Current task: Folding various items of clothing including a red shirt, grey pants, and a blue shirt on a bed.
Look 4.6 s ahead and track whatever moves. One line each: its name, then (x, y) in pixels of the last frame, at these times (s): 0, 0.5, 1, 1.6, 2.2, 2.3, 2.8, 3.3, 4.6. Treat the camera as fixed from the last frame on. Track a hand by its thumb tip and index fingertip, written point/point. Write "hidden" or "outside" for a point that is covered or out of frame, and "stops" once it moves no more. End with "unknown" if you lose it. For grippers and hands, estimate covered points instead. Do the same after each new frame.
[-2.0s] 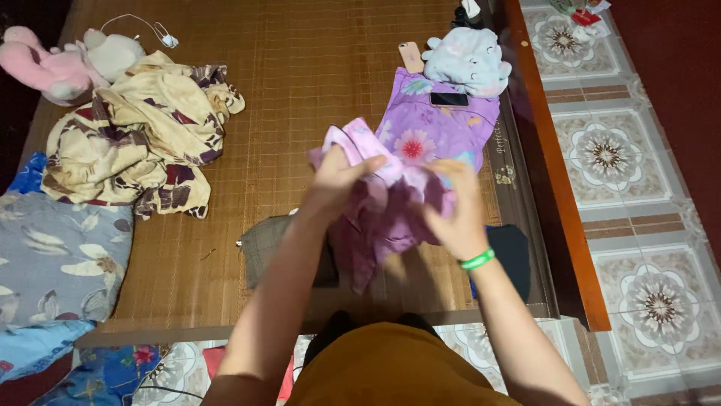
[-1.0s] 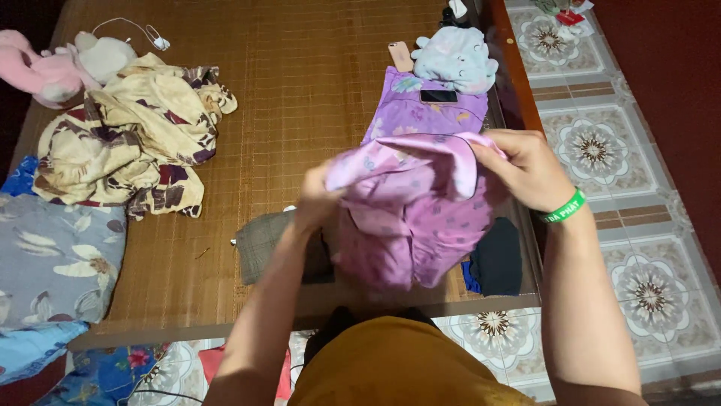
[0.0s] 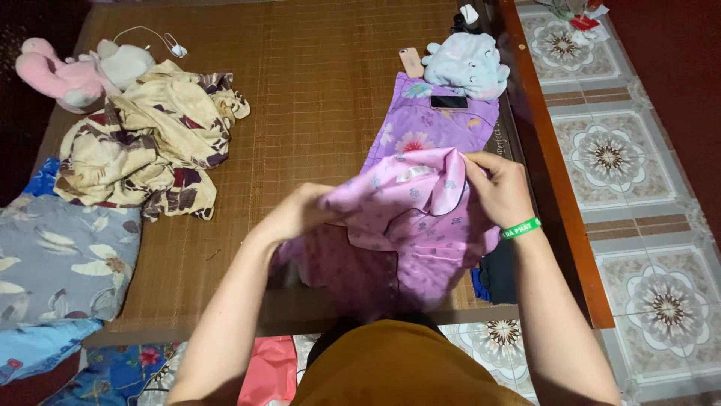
pink patterned pajama shirt: (400, 226) (397, 216) (397, 190) (408, 219) (405, 211) (410, 204) (411, 212) (384, 256) (384, 192)
left hand: (347, 219)/(356, 204) (387, 175)/(391, 176) (385, 169)/(392, 170) (365, 223)/(360, 209) (386, 187)/(400, 174) (391, 175)/(408, 168) (362, 224)/(389, 223) (375, 241)/(376, 212) (364, 219)/(370, 196)
right hand: (463, 162)/(460, 155) (410, 187)/(409, 189) (406, 197)/(438, 137) (424, 170)/(424, 152) (427, 178)/(407, 180) (436, 169)/(417, 161) (457, 118)/(440, 120) (409, 222)/(401, 193) (412, 219)/(408, 217)

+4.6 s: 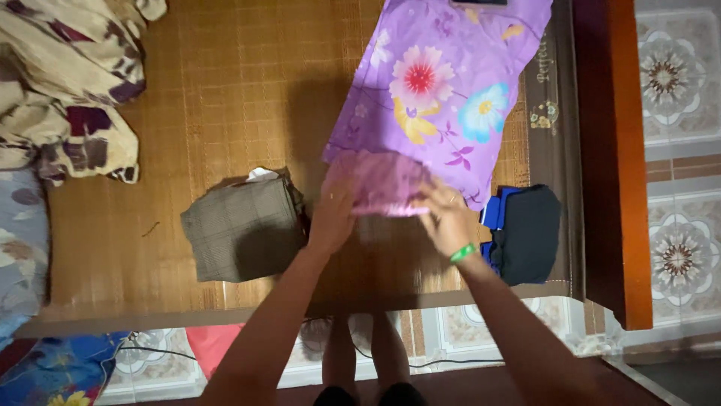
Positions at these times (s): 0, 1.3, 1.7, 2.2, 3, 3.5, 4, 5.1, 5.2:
pink patterned pajama shirt: (381, 185) (358, 222) (236, 212) (222, 202) (238, 230) stops
black printed shirt: (530, 235) (530, 235) (530, 235) (530, 235) (508, 215) (496, 216) (461, 254) (431, 272) (424, 265)
left hand: (347, 207)/(357, 174) (331, 213)/(330, 220) (193, 201)/(200, 212) (234, 217)/(216, 200) (401, 250)/(403, 224) (425, 259)/(430, 241) (462, 211)/(463, 212) (430, 383)/(477, 342) (425, 369)/(458, 333)
right hand: (420, 211)/(414, 207) (379, 201)/(383, 203) (253, 180)/(267, 189) (235, 212)/(233, 184) (473, 239)/(497, 237) (522, 231)/(523, 227) (494, 312)/(475, 296) (529, 385)/(513, 348) (524, 355)/(509, 332)

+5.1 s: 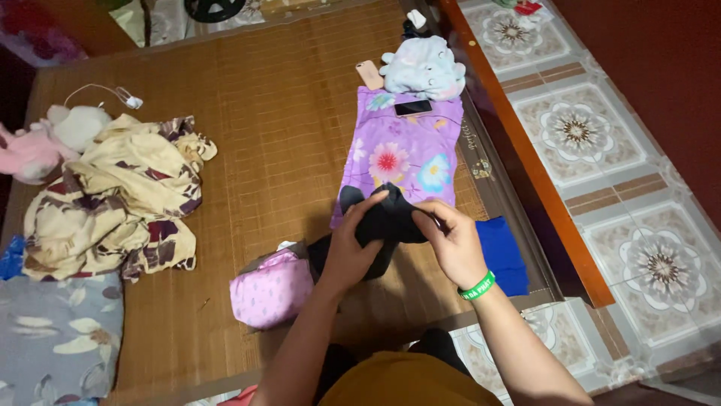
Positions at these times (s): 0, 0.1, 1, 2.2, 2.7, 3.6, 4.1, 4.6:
black printed shirt: (385, 223) (381, 226) (394, 251) (402, 252) (403, 250) (406, 242) (392, 240) (389, 253)
left hand: (380, 244)/(384, 197) (378, 243)/(379, 202) (391, 201)/(395, 194) (380, 209)/(388, 204) (389, 212)/(397, 218) (348, 239)/(350, 229) (351, 230)/(361, 212) (382, 242)/(381, 217)
right hand: (419, 218)/(410, 208) (419, 214)/(414, 212) (422, 218)/(428, 197) (414, 240)/(417, 227) (437, 213)/(422, 232) (490, 196)/(502, 189) (431, 220)/(425, 216) (414, 231)/(417, 231)

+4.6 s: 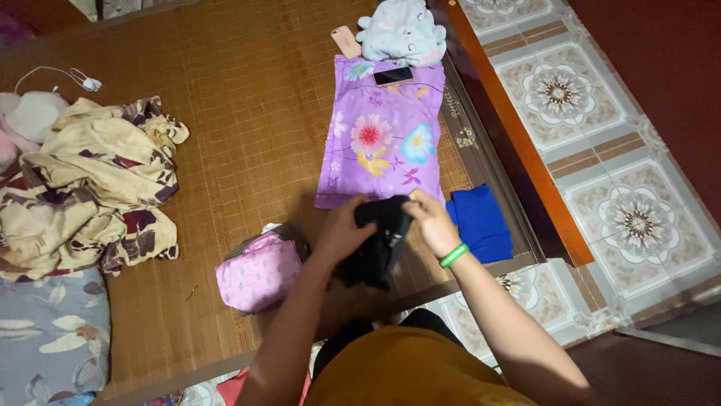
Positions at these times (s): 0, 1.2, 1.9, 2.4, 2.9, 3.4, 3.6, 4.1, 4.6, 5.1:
black printed shirt: (377, 239) (390, 234) (394, 220) (380, 228) (383, 234) (388, 228) (375, 226) (405, 220) (364, 224) (393, 236)
left hand: (371, 226)/(369, 201) (386, 192)/(396, 191) (362, 230)/(360, 211) (372, 187)/(384, 191) (378, 224)/(374, 213) (366, 196)/(377, 199) (365, 189)/(373, 194) (379, 247)/(378, 231) (361, 188)/(386, 191) (360, 188)/(384, 199)
right hand: (403, 212)/(407, 212) (413, 201)/(417, 180) (442, 166)/(444, 184) (400, 237)/(402, 212) (420, 209)/(407, 204) (427, 201)/(437, 186) (400, 227)/(406, 222) (475, 152)/(472, 150) (412, 224)/(408, 213) (398, 214)/(378, 211)

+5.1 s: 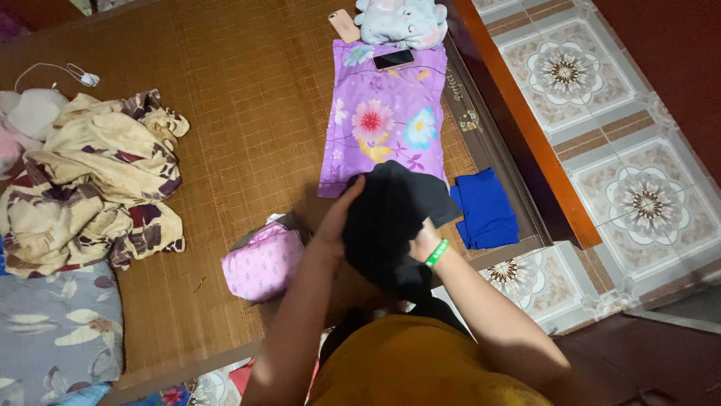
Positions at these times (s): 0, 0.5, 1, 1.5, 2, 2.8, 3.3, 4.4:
black printed shirt: (394, 226) (397, 202) (361, 188) (393, 212) (388, 224) (372, 230) (407, 233) (401, 205)
left hand: (359, 178)/(384, 189) (274, 173)/(279, 173) (384, 175)/(395, 170) (333, 177)/(332, 172) (299, 176)/(301, 165) (265, 186)/(266, 169) (321, 232)/(326, 206) (361, 224)/(360, 203)
right hand: (399, 203)/(379, 201) (571, 173)/(558, 180) (391, 241)/(411, 188) (441, 188)/(437, 172) (454, 202)/(453, 169) (471, 177)/(463, 167) (493, 155)/(487, 153) (399, 161)/(393, 156)

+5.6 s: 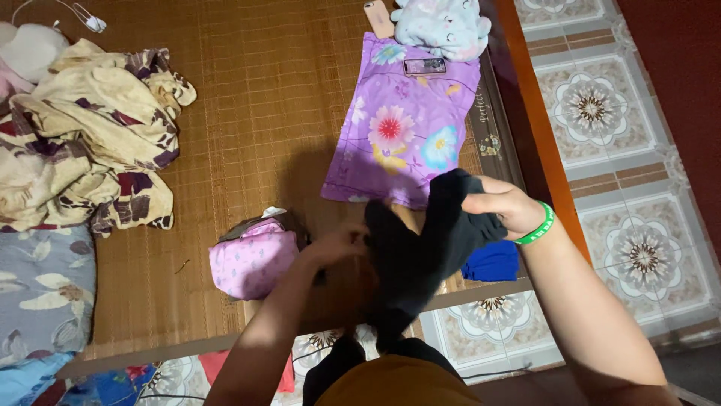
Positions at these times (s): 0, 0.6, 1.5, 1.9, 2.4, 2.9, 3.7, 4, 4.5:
black printed shirt: (419, 250) (382, 155) (367, 261) (366, 276) (368, 267) (369, 250) (282, 238) (267, 242) (262, 247)
left hand: (366, 251)/(368, 234) (304, 154)/(305, 145) (349, 258)/(346, 253) (365, 289)/(365, 288) (345, 316)/(355, 289) (349, 252)/(345, 245) (249, 222)/(249, 230) (237, 228)/(235, 238) (270, 244)/(250, 234)
right hand: (472, 200)/(445, 191) (431, 112)/(425, 113) (393, 327)/(387, 324) (379, 252)/(379, 255) (370, 325)/(366, 290) (387, 253)/(384, 243) (312, 225)/(314, 224) (283, 224)/(293, 233) (284, 230)/(292, 231)

